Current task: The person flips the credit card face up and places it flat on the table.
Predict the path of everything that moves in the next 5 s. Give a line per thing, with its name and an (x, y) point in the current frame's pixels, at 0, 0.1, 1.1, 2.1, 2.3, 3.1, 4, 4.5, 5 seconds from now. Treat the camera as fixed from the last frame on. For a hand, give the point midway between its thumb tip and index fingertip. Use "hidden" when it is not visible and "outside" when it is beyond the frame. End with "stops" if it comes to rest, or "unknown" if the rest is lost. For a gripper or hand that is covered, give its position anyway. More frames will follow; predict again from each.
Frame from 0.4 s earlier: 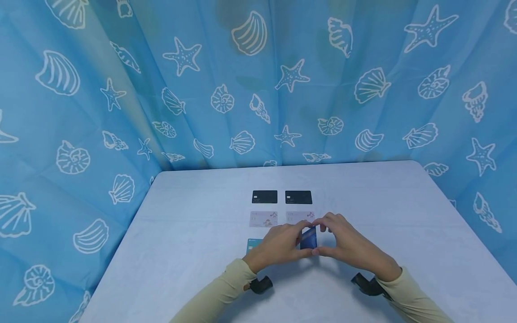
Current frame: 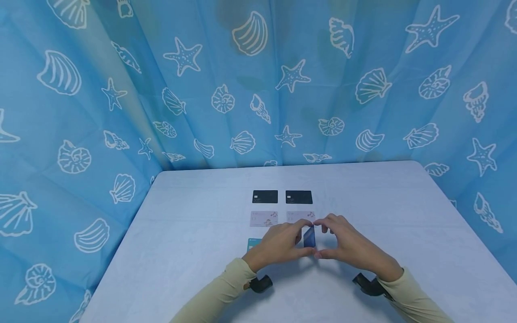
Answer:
blue VIP credit card: (309, 238) (309, 238) (311, 237) (308, 238) (307, 239) (307, 243) (305, 245) stops
left hand: (317, 235) (317, 235) (316, 235) (308, 234) (304, 234) (299, 238) (297, 241) stops

